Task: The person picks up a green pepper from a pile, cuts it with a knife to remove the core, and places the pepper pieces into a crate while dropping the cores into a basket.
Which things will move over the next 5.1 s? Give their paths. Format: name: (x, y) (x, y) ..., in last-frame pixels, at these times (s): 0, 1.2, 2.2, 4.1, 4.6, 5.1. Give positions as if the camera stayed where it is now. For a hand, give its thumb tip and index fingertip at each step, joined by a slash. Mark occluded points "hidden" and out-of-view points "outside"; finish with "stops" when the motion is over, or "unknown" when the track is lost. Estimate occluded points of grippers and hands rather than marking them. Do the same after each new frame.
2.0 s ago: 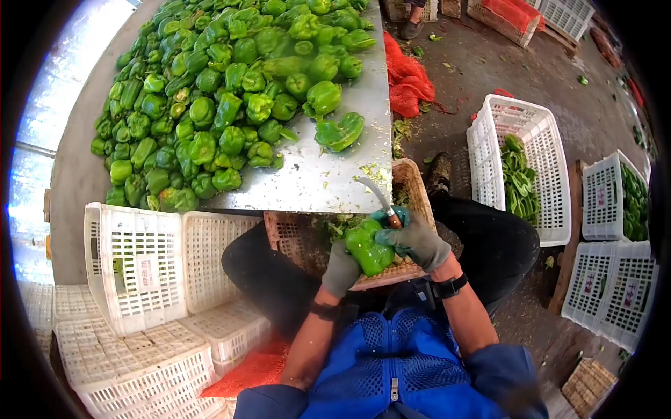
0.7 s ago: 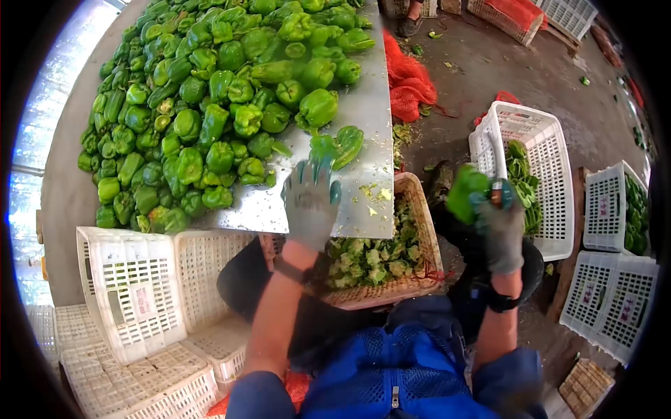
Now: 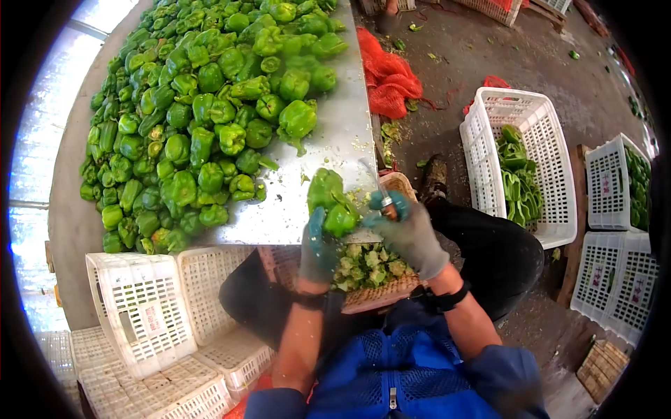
curved knife: (384, 196) (344, 221) (345, 240) (327, 246) (334, 259) (344, 277)
long green pepper: (329, 199) (331, 220) (324, 224) (303, 251) (314, 268) (339, 265)
left hand: (334, 210)/(341, 197) (326, 232)/(314, 217) (320, 233)/(315, 224) (300, 263)/(311, 236) (327, 273)/(320, 248) (316, 261)/(328, 242)
right hand: (370, 214)/(374, 199) (350, 235)/(353, 225) (350, 258)/(357, 247) (325, 253)/(335, 242) (334, 265)/(336, 256) (344, 285)/(347, 268)

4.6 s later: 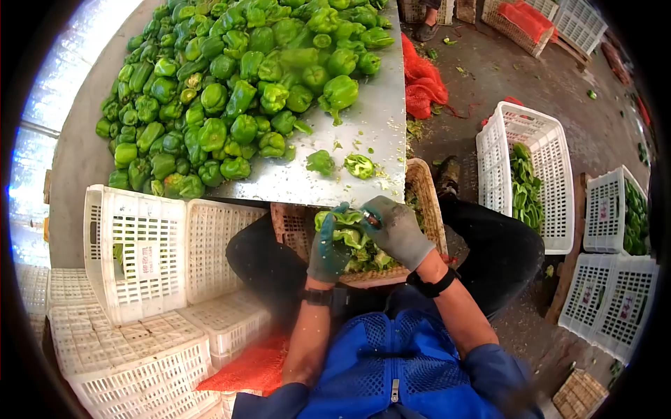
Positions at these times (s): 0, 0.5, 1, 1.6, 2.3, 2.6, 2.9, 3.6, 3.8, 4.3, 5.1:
curved knife: (363, 215) (372, 231) (367, 231) (375, 234) (382, 252) (412, 204) (417, 203) (423, 195) (438, 181) (453, 161) (431, 194)
long green pepper: (340, 223) (362, 226) (372, 225) (381, 222) (368, 234) (379, 227) (374, 224) (382, 216) (390, 210) (401, 190) (406, 240)
left hand: (352, 229)/(348, 206) (342, 217)/(354, 204) (351, 220)/(364, 199) (357, 214)/(370, 201) (346, 221)/(364, 215) (343, 212)/(369, 206) (346, 215)/(368, 209) (352, 212)/(376, 208) (358, 211)/(377, 206) (335, 213)/(344, 206) (391, 252)/(397, 242)
right hand: (361, 220)/(365, 212) (370, 240)/(376, 222) (363, 246)/(365, 236) (376, 238)/(380, 230) (391, 258)/(384, 245) (398, 235)/(398, 225) (414, 229)/(402, 220) (405, 218)/(402, 208) (420, 208)/(416, 193) (435, 185)/(432, 175) (430, 225)/(422, 208)

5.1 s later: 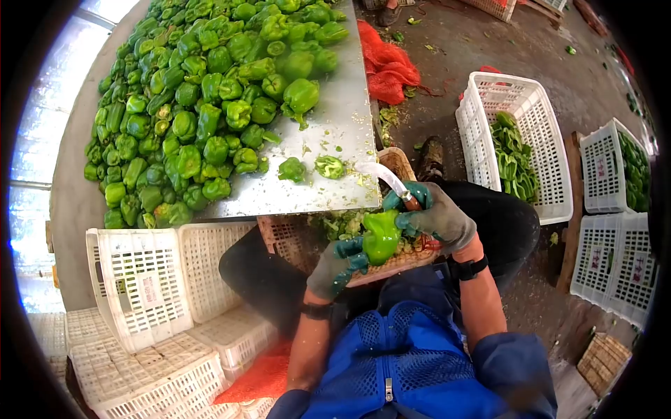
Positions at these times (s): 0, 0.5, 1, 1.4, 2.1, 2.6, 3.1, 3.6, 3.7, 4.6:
curved knife: (396, 185) (414, 172) (407, 187) (391, 197) (403, 192) (410, 190) (398, 195) (361, 208) (370, 201) (391, 209)
long green pepper: (381, 236) (342, 221) (329, 207) (358, 223) (488, 167) hidden hidden hidden hidden hidden
small green pepper piece with core: (291, 170) (291, 170) (291, 170) (291, 170) (291, 170) (290, 171) (289, 173) (344, 220) (348, 221) (375, 247)
left hand: (369, 250)/(376, 238) (352, 228)/(354, 214) (322, 238)/(337, 215) (345, 235)/(356, 213) (465, 190)/(465, 171) (309, 181)/(294, 157) (291, 170)/(288, 164) (341, 217)/(352, 221) (340, 225)/(355, 221) (388, 246)/(381, 225)
right hand: (400, 219)/(390, 202) (409, 195)/(403, 185) (398, 210)/(396, 206) (384, 226)/(381, 218) (405, 210)/(405, 194) (400, 211)/(400, 209) (389, 214)/(390, 212) (361, 231)/(361, 205) (364, 231)/(364, 209) (383, 229)/(385, 226)

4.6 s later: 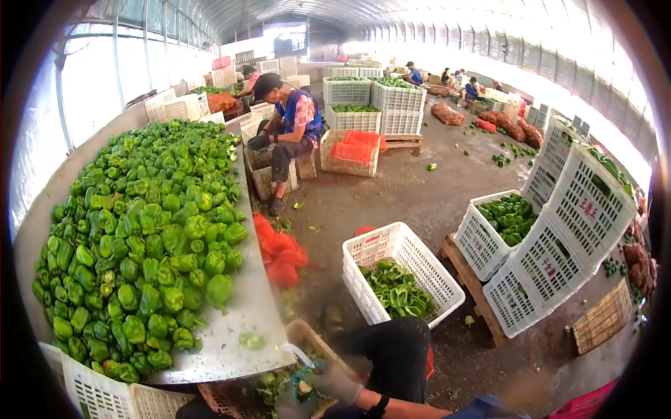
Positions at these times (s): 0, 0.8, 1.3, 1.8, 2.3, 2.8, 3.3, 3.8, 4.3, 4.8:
curved knife: (304, 358) (308, 353) (299, 357) (305, 352) (299, 352) (397, 272) (312, 326) (298, 342) (305, 361) (308, 373)
small green pepper piece with core: (302, 387) (292, 384) (290, 376) (299, 377) (312, 378) hidden hidden hidden hidden hidden
small cut green pepper piece: (252, 340) (252, 340) (252, 340) (252, 340) (252, 340) (253, 340) (253, 350) (289, 367) stops
left hand: (311, 383)/(301, 370) (304, 377)/(300, 374) (283, 374)/(289, 367) (289, 377)/(287, 374) (273, 385)/(255, 376) (260, 347)/(244, 332) (243, 348)/(247, 344) (284, 372)/(286, 364) (289, 378)/(286, 370) (295, 376)/(285, 368)
right hand: (302, 372)/(305, 371) (301, 372)/(302, 371) (291, 379)/(289, 370) (300, 380)/(297, 372) (306, 374)/(298, 367) (390, 288)/(400, 276) (311, 343)/(311, 339) (301, 361)/(300, 358) (313, 372)/(314, 366) (319, 381)/(322, 374)

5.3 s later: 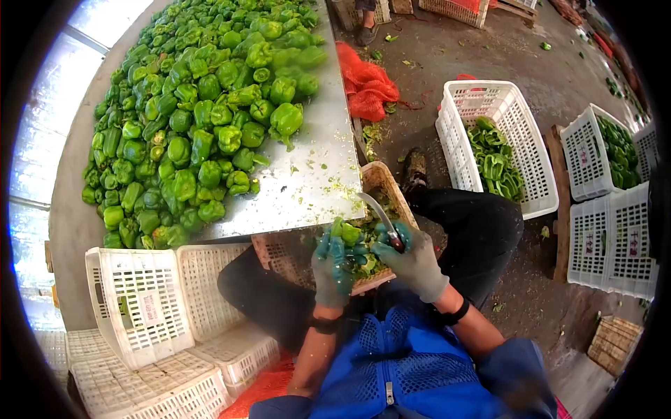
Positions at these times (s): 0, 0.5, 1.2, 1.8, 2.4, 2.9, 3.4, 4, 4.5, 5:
curved knife: (383, 217) (368, 214) (367, 237) (387, 216) (378, 247) (342, 180) (453, 134) (442, 151) (338, 197) (322, 204)
small cut green pepper piece: (348, 234) (351, 233) (349, 231) (348, 235) (366, 243) (329, 201) (443, 148) hidden hidden hidden
round green bell pepper: (286, 119) (286, 119) (286, 119) (286, 119) (286, 119) (286, 119) (288, 117) (282, 161) (310, 201) (315, 202)
left hand: (338, 234)/(345, 221) (342, 234)/(355, 227) (348, 234)/(353, 229) (348, 243)/(349, 228) (362, 250)/(363, 230) (309, 233)/(299, 214) (279, 133)/(290, 115) (287, 169)/(274, 144) (301, 197)/(304, 193) (308, 201)/(306, 194)
right hand: (378, 242)/(387, 236) (364, 238)/(359, 230) (371, 250)/(376, 233) (381, 247)/(379, 245) (376, 252)/(379, 237) (339, 197)/(340, 207) (447, 152)/(450, 156) (439, 173)/(437, 163) (345, 212)/(347, 207) (325, 220)/(326, 209)

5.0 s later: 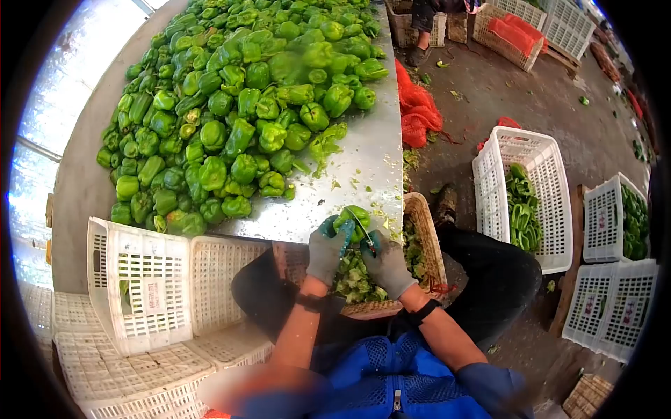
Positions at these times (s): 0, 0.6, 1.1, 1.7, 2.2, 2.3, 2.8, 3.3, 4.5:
curved knife: (363, 229) (363, 238) (358, 210) (342, 247) (380, 285) (370, 282) (427, 232) (449, 216) hidden
round green bell pepper: (352, 223) (347, 228) (328, 249) (338, 253) (343, 263) (351, 264) (400, 252) (424, 246) hidden
green pepper half with pale interior: hidden hidden (353, 211) (365, 201) (365, 201) (365, 201) (365, 201) (365, 201) (356, 232)
left hand: (348, 222)/(346, 214) (345, 228)/(344, 221) (313, 244)/(332, 230) (330, 252)/(341, 236) (325, 253)/(348, 242) (331, 255)/(353, 244) (333, 244)/(336, 235) (352, 200)/(338, 184) (350, 248)/(348, 234)
right hand: (363, 245)/(365, 235) (361, 246)/(368, 235) (360, 238)/(364, 229) (345, 271)/(350, 265) (378, 293)/(376, 268) (376, 284)/(374, 261) (416, 248)/(413, 247) (435, 242)/(436, 239) (352, 234)/(364, 224)

